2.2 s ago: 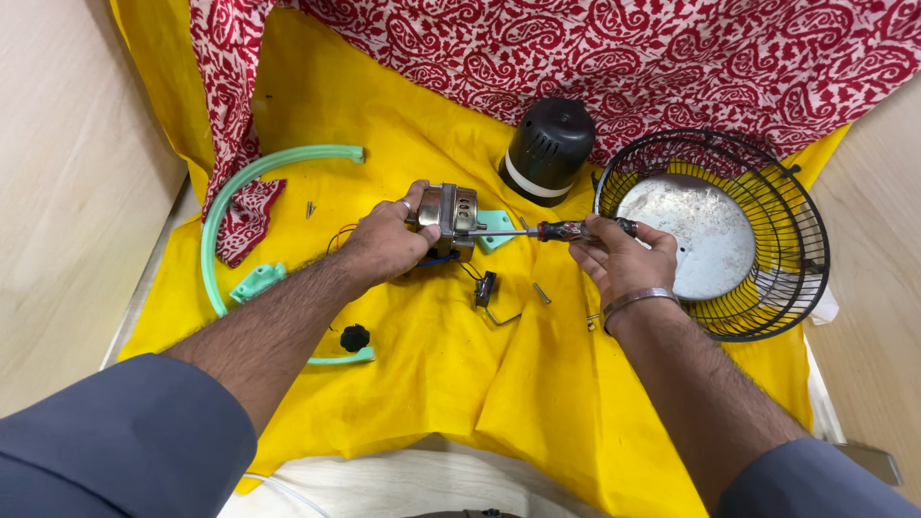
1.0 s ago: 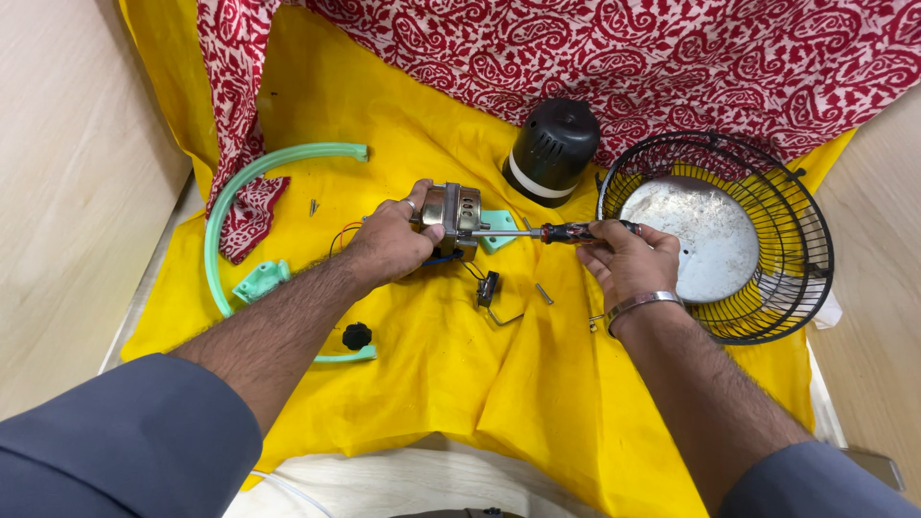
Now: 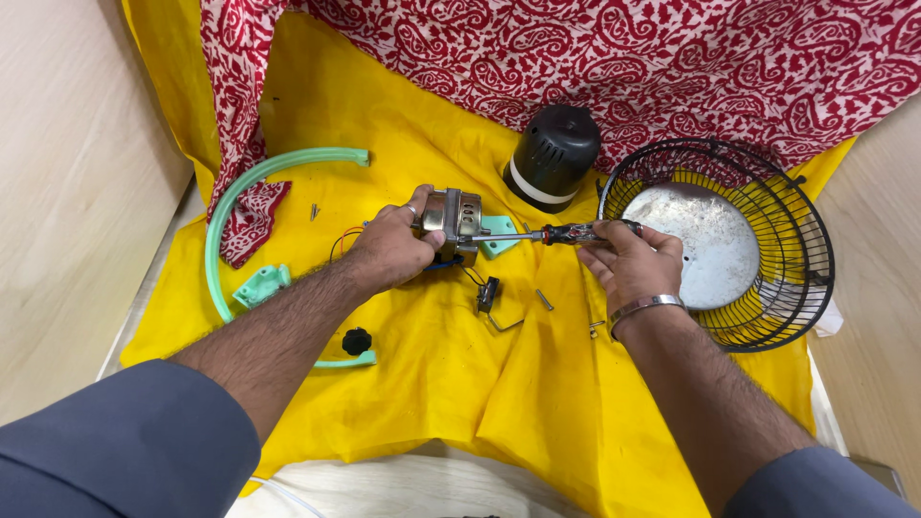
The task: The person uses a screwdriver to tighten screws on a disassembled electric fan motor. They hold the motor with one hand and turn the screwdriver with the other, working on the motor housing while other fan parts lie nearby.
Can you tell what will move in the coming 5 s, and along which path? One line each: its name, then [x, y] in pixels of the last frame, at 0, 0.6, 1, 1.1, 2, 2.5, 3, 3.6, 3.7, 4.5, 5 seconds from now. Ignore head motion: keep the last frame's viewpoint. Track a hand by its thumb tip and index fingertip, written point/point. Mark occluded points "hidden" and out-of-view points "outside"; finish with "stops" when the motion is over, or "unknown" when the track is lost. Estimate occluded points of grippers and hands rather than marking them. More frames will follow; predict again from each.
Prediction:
screwdriver with black and red handle: [555, 235] [556, 232] [554, 237] [555, 238] [555, 240] [553, 242] [551, 250] [542, 257] [543, 257] [533, 266] [536, 261]
right hand: [603, 222]/[639, 225] [602, 217]/[641, 224] [599, 226]/[639, 230] [599, 226]/[638, 235] [597, 233]/[637, 234] [595, 233]/[636, 238] [580, 253]/[584, 252] [560, 272]/[576, 258] [560, 272]/[577, 259] [552, 271]/[578, 298] [554, 277]/[581, 274]

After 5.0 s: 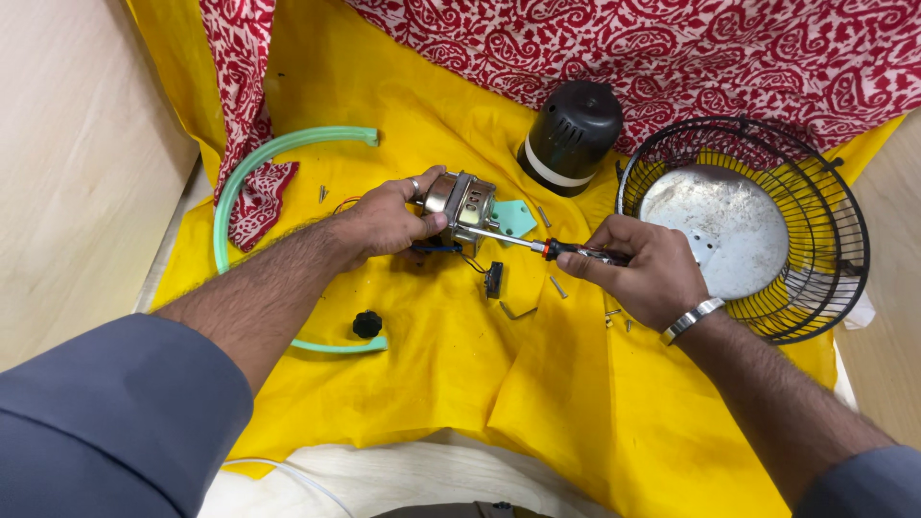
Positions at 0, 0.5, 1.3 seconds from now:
right hand: [568, 266]/[597, 263] [567, 259]/[583, 271] [558, 257]/[563, 294]

